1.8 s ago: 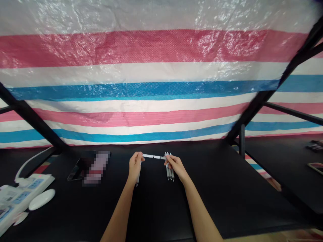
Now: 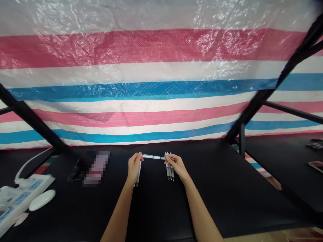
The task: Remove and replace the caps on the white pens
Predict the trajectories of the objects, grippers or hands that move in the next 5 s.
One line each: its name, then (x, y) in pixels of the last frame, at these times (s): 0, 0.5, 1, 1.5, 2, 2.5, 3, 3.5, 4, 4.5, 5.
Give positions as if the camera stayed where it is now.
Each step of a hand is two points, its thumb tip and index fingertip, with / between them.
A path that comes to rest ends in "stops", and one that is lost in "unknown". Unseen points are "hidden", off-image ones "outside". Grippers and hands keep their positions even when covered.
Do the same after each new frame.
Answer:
white pen with gray grip: (156, 157) (156, 157) (153, 157) (149, 156) (149, 156) (153, 156) stops
left hand: (141, 152)/(142, 160) (140, 152)/(141, 161) (137, 152)/(138, 160) (132, 151)/(133, 160) (132, 151)/(133, 159) (137, 152)/(138, 159) (141, 155)/(143, 161) (142, 155)/(143, 161) (145, 158)/(146, 158) (144, 158)/(143, 157) (143, 157)/(142, 156)
right hand: (165, 156)/(164, 158) (165, 158)/(165, 157) (167, 156)/(167, 156) (169, 156)/(169, 155) (169, 156)/(169, 155) (167, 157)/(167, 157) (165, 159)/(163, 157) (166, 156)/(165, 161) (167, 154)/(168, 167) (165, 156)/(164, 158) (166, 158)/(165, 156)

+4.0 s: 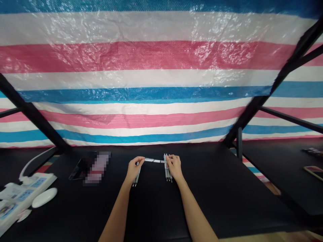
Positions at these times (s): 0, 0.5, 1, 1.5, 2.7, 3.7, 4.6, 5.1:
white pen with gray grip: (156, 161) (155, 160) (155, 159) (155, 159) (150, 159) (144, 167) (145, 169) (144, 170)
left hand: (144, 159)/(145, 159) (143, 159)/(143, 158) (142, 158)/(142, 157) (143, 159)/(142, 158) (145, 155)/(139, 147) (143, 156)/(141, 147) (145, 157)/(142, 147) (145, 158)/(145, 150)
right hand: (166, 156)/(167, 168) (164, 158)/(163, 160) (165, 160)/(164, 158) (165, 157)/(164, 163) (157, 163)/(158, 173) (174, 153)/(170, 159) stops

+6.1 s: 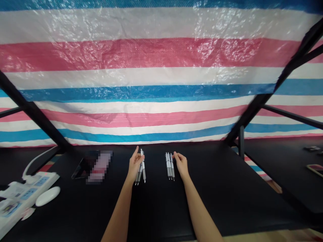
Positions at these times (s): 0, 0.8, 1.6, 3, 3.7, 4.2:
white pen with gray grip: (168, 166) (168, 166) (167, 166) (157, 158) stops
left hand: (144, 155)/(139, 146) (144, 159)/(146, 155) (144, 158)/(145, 154) (147, 157)/(148, 157) (143, 157)/(145, 161) (141, 155)/(144, 162)
right hand: (175, 152)/(172, 158) (171, 154)/(170, 160) (165, 162)/(166, 163) (167, 157)/(165, 157) stops

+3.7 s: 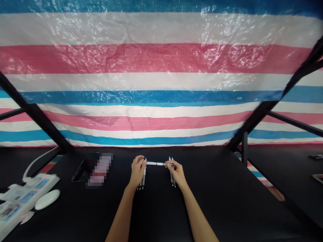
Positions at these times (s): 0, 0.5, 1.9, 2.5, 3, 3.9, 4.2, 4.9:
left hand: (144, 161)/(146, 165) (142, 160)/(144, 166) (140, 159)/(141, 169) (137, 158)/(138, 164) (138, 158)/(138, 167) (143, 160)/(144, 168) stops

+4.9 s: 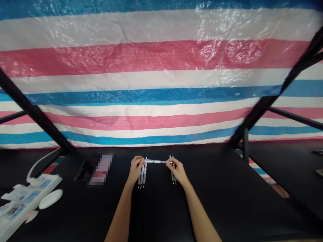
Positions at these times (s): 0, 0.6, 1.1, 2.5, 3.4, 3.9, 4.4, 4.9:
white pen with gray grip: (157, 161) (159, 163) (159, 162) (157, 161) (154, 172) stops
left hand: (143, 159)/(145, 166) (145, 160)/(147, 164) (146, 161)/(148, 160) (144, 155)/(145, 152) (153, 161)/(151, 151) stops
right hand: (167, 162)/(166, 163) (170, 159)/(171, 171) (171, 158)/(172, 172) (169, 159)/(164, 171) (183, 155)/(176, 163) (186, 154)/(177, 162) stops

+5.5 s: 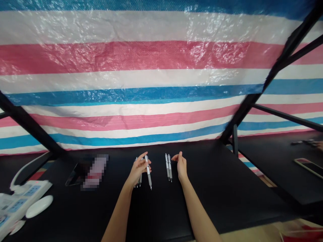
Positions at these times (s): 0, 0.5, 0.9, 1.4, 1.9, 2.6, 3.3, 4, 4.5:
white pen with gray grip: (168, 167) (168, 167) (168, 167) (167, 167) (162, 168) (156, 161) stops
left hand: (149, 161)/(148, 152) (147, 160)/(145, 151) (146, 160)/(145, 153) (144, 162)/(146, 158) (147, 161)/(148, 153) (143, 159)/(144, 157) (144, 159)/(145, 158) (144, 160)/(146, 158) (142, 157)/(143, 165)
right hand: (181, 151)/(173, 160) (179, 151)/(172, 160) (166, 158)/(168, 163) (165, 163)/(167, 164) (160, 164)/(162, 167) (164, 160)/(162, 162) (167, 157)/(166, 156) stops

